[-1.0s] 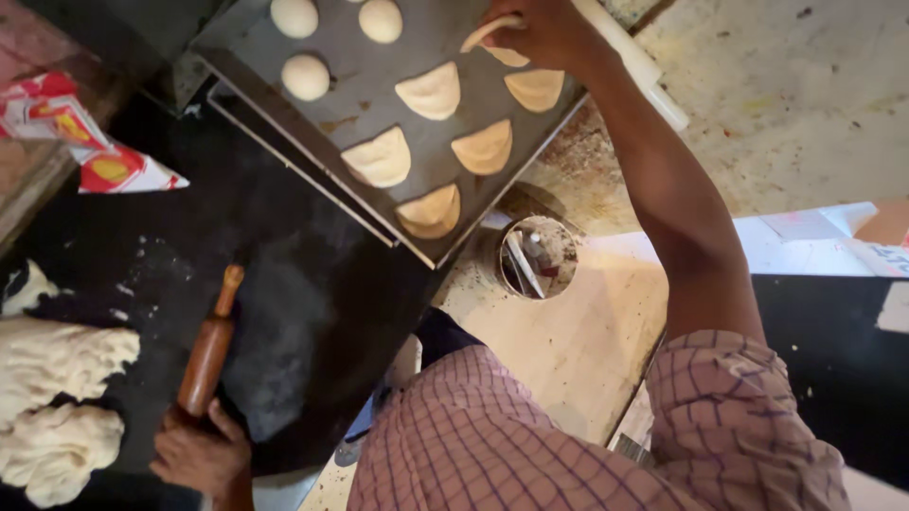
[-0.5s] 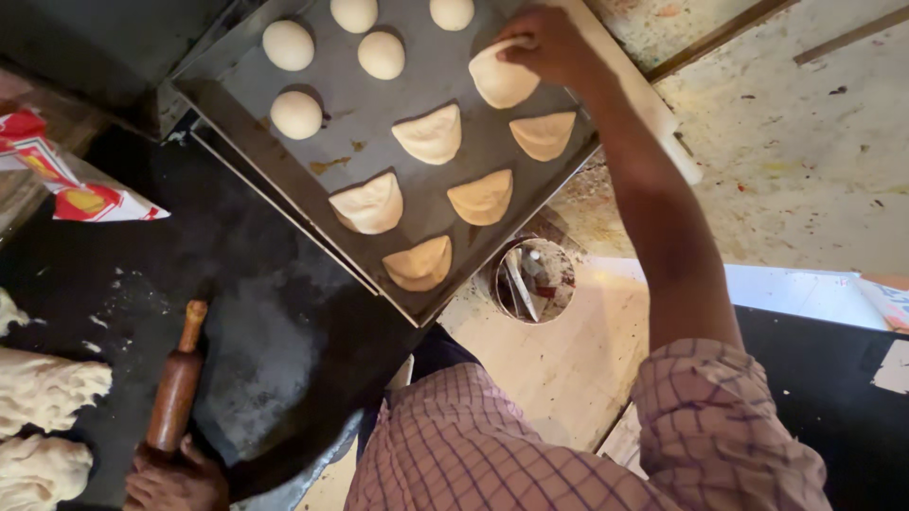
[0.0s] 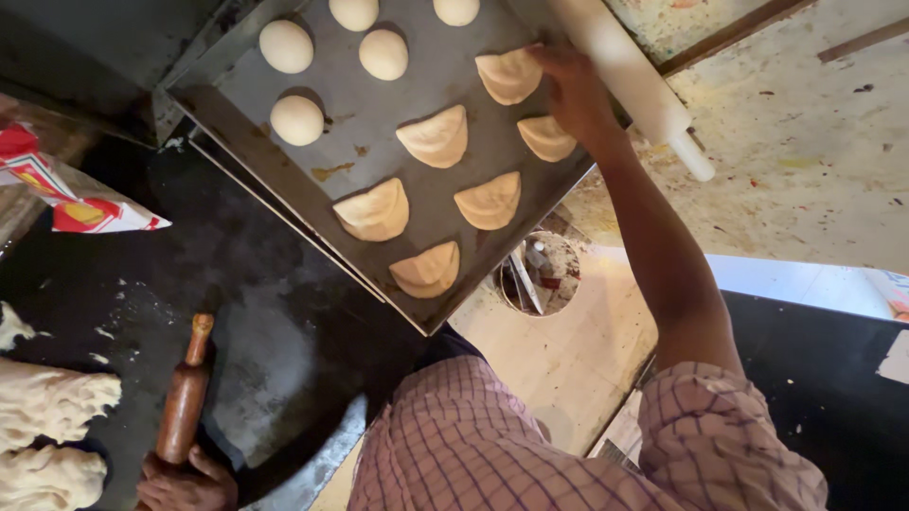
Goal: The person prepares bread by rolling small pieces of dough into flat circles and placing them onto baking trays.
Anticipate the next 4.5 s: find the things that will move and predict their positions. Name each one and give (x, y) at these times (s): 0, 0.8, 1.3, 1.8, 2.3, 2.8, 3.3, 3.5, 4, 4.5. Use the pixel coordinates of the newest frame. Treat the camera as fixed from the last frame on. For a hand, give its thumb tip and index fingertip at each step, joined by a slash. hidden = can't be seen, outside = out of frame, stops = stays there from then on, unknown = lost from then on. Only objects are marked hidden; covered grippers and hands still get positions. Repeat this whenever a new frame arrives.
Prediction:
small dough ball: (297, 119) (305, 123) (249, 362) (249, 362) (249, 362) (278, 362) (294, 390) (221, 365) (261, 360) (267, 364)
brown wooden rolling pin: (182, 412) (201, 382) (186, 393) (202, 371) (191, 378) (157, 380) (141, 392) (141, 389) (163, 387) (163, 388)
left hand: (197, 452)/(155, 456) (209, 417)/(164, 419) (199, 424)/(151, 425) (220, 423)/(184, 411) (204, 413)/(163, 405) (180, 418)/(129, 422) (167, 427)/(115, 439) (167, 430)/(116, 438) (176, 424)/(116, 430) (181, 427)/(123, 431)
right hand: (551, 86)/(524, 62) (281, 140)/(286, 113) (93, 373)/(71, 312) outside (134, 501)/(122, 427) (256, 371)/(249, 344) (287, 396)/(278, 394) (211, 380)/(219, 375) (235, 373)/(232, 363) (184, 324)/(193, 256)

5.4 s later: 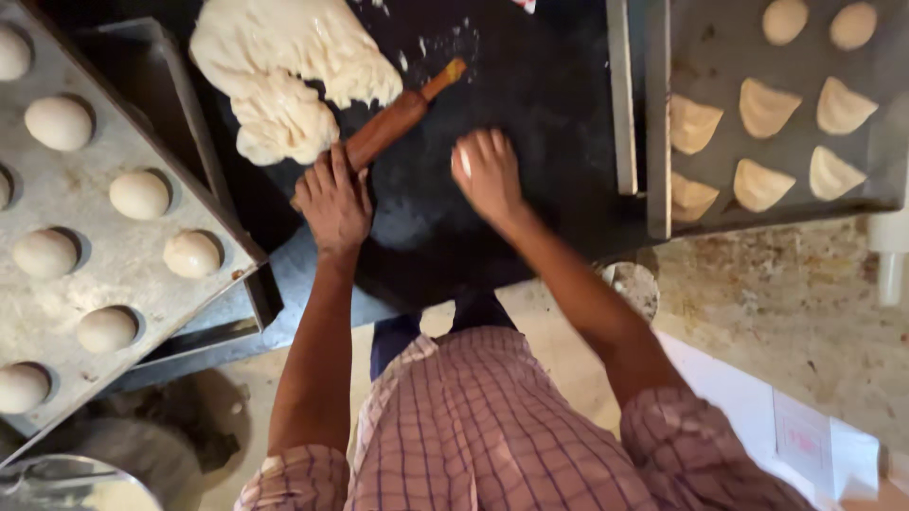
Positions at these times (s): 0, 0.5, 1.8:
small dough ball: (474, 162) (466, 190) (481, 152)
brown wooden rolling pin: (382, 132) (372, 133) (460, 111)
left hand: (363, 171)/(333, 141) (358, 174)/(323, 144) (451, 80)/(412, 61)
right hand: (444, 166)/(452, 164) (400, 146)/(434, 70) (516, 43)/(515, 36)

